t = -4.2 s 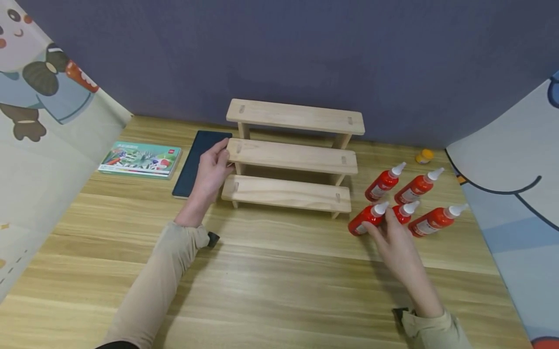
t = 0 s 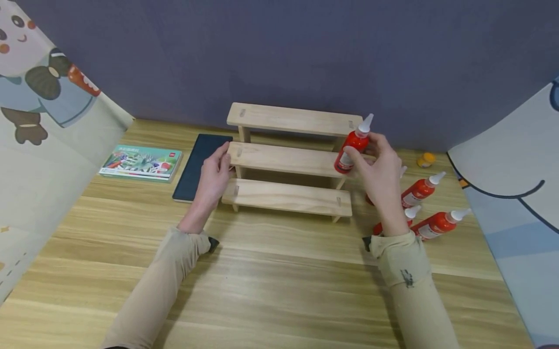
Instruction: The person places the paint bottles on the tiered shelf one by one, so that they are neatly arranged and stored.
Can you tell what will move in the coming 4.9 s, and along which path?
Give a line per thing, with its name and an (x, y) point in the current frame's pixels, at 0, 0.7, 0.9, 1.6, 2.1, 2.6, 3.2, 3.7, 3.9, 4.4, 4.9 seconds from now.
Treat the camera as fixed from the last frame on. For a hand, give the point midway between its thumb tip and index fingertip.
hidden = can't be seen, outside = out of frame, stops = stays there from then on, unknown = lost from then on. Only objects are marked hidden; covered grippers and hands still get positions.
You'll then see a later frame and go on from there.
right hand: (357, 139) (376, 141) (391, 148) (418, 178) (411, 196) (402, 211) (401, 218) stops

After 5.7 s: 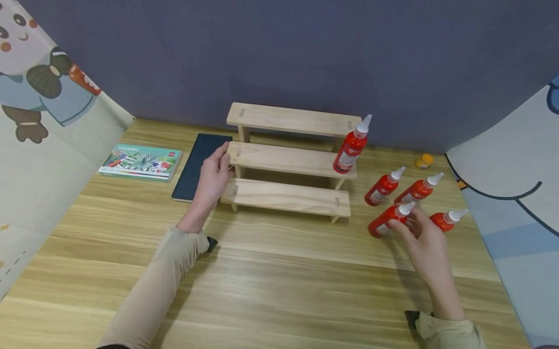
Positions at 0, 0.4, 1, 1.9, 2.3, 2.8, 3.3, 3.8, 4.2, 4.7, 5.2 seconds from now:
red paint bottle with white nozzle: (390, 220) (390, 216) (383, 207) (361, 188) (349, 181) (331, 167) (315, 156) (302, 148) (298, 145) stops
right hand: (397, 215) (398, 210) (392, 201) (371, 178) (358, 170) (338, 154) (320, 141) (306, 132) stops

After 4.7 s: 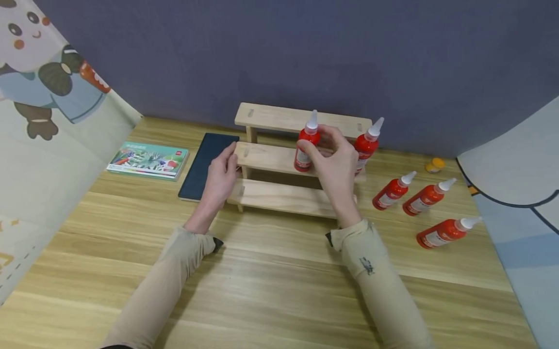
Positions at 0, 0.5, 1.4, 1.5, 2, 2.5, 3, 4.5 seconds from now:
right hand: (309, 133) (311, 134) (351, 144) (358, 146) (375, 153) (394, 155) (408, 159) (407, 180)

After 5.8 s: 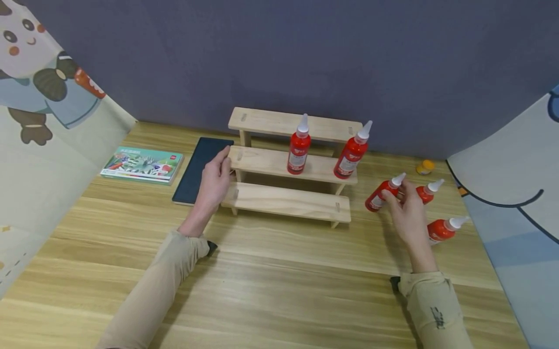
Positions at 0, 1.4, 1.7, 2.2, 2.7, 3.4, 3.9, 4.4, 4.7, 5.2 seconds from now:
red paint bottle with white nozzle: (383, 194) (382, 195) (381, 194) (379, 193) (375, 194) (363, 192) (348, 187) (326, 181) (311, 180) (292, 178)
right hand: (395, 185) (391, 188) (391, 186) (389, 183) (386, 184) (373, 182) (356, 174) (332, 169) (315, 169) (294, 166)

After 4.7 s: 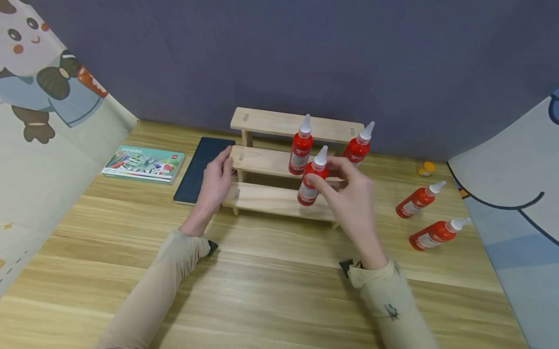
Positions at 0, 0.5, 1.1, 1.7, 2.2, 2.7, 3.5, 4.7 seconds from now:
red paint bottle with white nozzle: (313, 180) (294, 178) (276, 168) (260, 158) (247, 147) (243, 143) stops
right hand: (317, 169) (296, 167) (276, 157) (258, 145) (246, 135) (240, 128) (241, 131) (267, 147)

